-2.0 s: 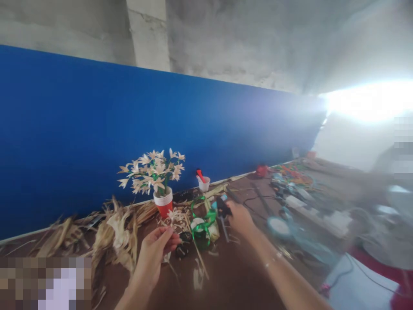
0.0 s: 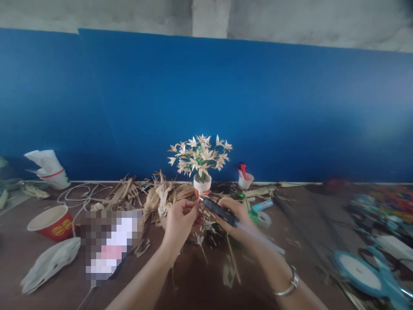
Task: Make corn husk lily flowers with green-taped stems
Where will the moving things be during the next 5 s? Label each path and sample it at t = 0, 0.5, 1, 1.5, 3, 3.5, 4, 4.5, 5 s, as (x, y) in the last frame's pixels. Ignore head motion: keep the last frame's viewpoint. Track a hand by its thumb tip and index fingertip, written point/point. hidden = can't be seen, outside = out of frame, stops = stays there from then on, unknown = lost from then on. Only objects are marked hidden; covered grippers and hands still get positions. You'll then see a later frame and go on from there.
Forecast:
corn husk lily flower with stem: (199, 203) (200, 203) (207, 199) (205, 211) (202, 197) (194, 192) (205, 197) (199, 191) (204, 194)
black hot glue gun: (220, 212) (219, 212) (225, 207) (241, 207) (270, 224) stops
green ribbon tape: (248, 215) (248, 215) (248, 215) (248, 215) (236, 231) (209, 218) (216, 225) (209, 214) (208, 209)
left hand: (204, 204)/(199, 209) (203, 204)/(199, 209) (203, 205)/(201, 207) (204, 217)/(198, 220) (203, 205)/(199, 207) (198, 204)/(197, 205) (206, 210)/(202, 214) (199, 202)/(195, 208) (204, 204)/(200, 210)
right hand: (219, 216)/(222, 218) (219, 217)/(221, 216) (216, 213)/(219, 215) (240, 228)/(237, 219) (227, 200)/(228, 202) (217, 230)/(220, 232) (212, 225)/(204, 199) (207, 208)/(207, 213) (208, 205)/(209, 209)

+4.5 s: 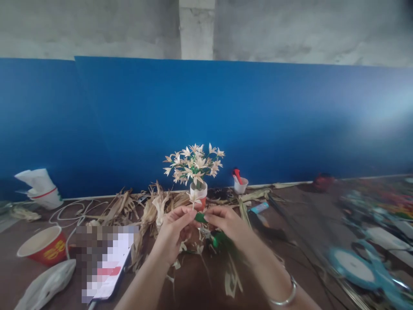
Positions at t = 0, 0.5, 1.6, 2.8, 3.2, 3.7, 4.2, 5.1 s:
corn husk lily flower with stem: (194, 199) (199, 202) (205, 208) (206, 208) (203, 211) (202, 209) (197, 207) (196, 205)
green ribbon tape: (204, 221) (203, 217) (209, 237) (206, 235) (207, 236) (205, 235) (210, 239) (207, 240)
left hand: (195, 210)/(192, 216) (200, 212)/(197, 218) (206, 218)/(203, 224) (201, 216)/(199, 210) (203, 218)/(204, 222) (202, 217)/(201, 218) (199, 213)/(197, 218) (198, 211)/(194, 218)
right hand: (204, 215)/(204, 221) (204, 213)/(205, 216) (208, 211)/(209, 214) (210, 214)/(204, 214) (205, 217)/(201, 219) (205, 220)/(202, 221) (202, 215)/(200, 220) (199, 214)/(204, 224)

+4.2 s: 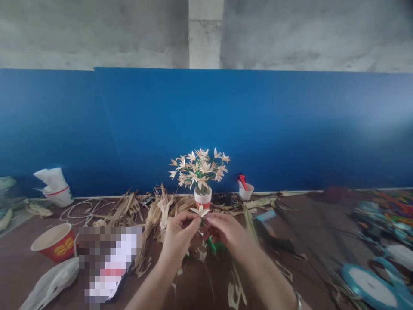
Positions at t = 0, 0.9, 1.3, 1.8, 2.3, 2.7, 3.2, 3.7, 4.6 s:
corn husk lily flower with stem: (201, 212) (200, 210) (199, 211) (198, 211) (209, 239) (218, 239) (219, 224) (222, 225) (213, 226)
green ribbon tape: (214, 245) (210, 245) (204, 234) (207, 245) (203, 255) (203, 257) (209, 225) (211, 230) (214, 233)
left hand: (203, 218)/(201, 222) (202, 216)/(198, 222) (202, 217)/(198, 223) (201, 215)/(197, 222) (205, 242)/(200, 245) (207, 245)/(206, 249) (212, 225)/(208, 225) (212, 227)/(209, 216) (208, 221)/(204, 227)
right hand: (206, 220)/(203, 225) (203, 219)/(208, 229) (207, 221)/(208, 225) (207, 220)/(206, 223) (217, 241)/(199, 238) (216, 242)/(211, 247) (220, 224)/(215, 224) (218, 227)/(214, 228) (214, 228)/(208, 223)

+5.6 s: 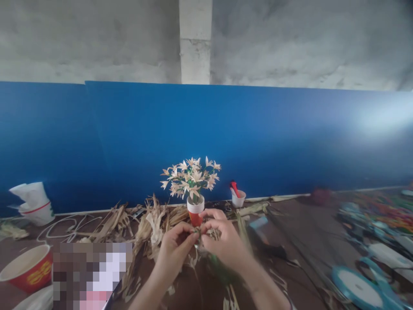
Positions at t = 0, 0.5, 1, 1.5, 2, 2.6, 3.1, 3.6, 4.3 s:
corn husk lily flower with stem: (212, 232) (203, 251) (205, 237) (202, 238) (200, 248) (201, 247) (202, 242) (199, 248) (204, 242)
green ribbon tape: (201, 234) (211, 259) (207, 245) (200, 235) (197, 232) (209, 257) (203, 244) (207, 254) (207, 247)

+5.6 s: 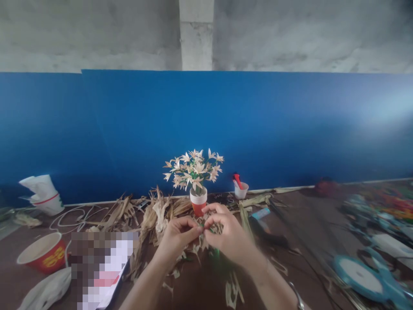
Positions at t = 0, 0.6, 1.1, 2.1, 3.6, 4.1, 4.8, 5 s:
corn husk lily flower with stem: (213, 229) (215, 225) (207, 231) (204, 237) (201, 239) (201, 239) (198, 240) (196, 238)
green ribbon tape: (210, 245) (204, 235) (205, 217) (202, 224) (201, 224) (203, 230) (216, 230) (225, 227)
left hand: (204, 226)/(198, 235) (199, 218)/(197, 220) (203, 222)/(202, 225) (200, 226)/(200, 229) (204, 226)/(201, 234) (207, 229)/(201, 236) (202, 225)/(199, 231) (201, 223)/(199, 230)
right hand: (207, 232)/(206, 234) (214, 225)/(212, 230) (208, 224)/(205, 229) (206, 222)/(202, 224) (205, 221)/(203, 224) (205, 225)/(203, 229) (214, 214)/(210, 218) (254, 213)/(246, 207)

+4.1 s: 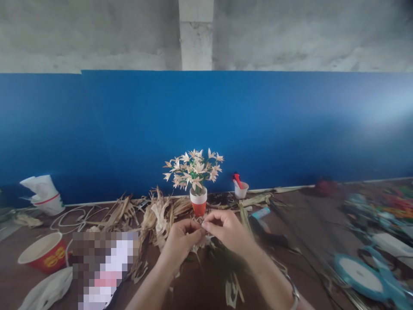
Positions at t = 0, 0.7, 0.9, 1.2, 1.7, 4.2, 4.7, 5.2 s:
corn husk lily flower with stem: (201, 239) (198, 239) (196, 238) (198, 242) (199, 242) hidden hidden (192, 236)
black hot glue gun: (261, 232) (261, 232) (261, 232) (261, 232) (258, 228) (209, 221) stops
green ribbon tape: (203, 229) (216, 230) (225, 227) (220, 247) (222, 247) hidden hidden (206, 237)
left hand: (207, 229)/(201, 235) (202, 224)/(199, 230) (201, 223)/(199, 230) (204, 227)/(203, 233) (205, 228)/(204, 234) unknown
right hand: (205, 224)/(203, 229) (214, 213)/(210, 217) (254, 212)/(246, 207) (264, 223)/(254, 217) (259, 225)/(250, 212) (209, 227)/(212, 232) stops

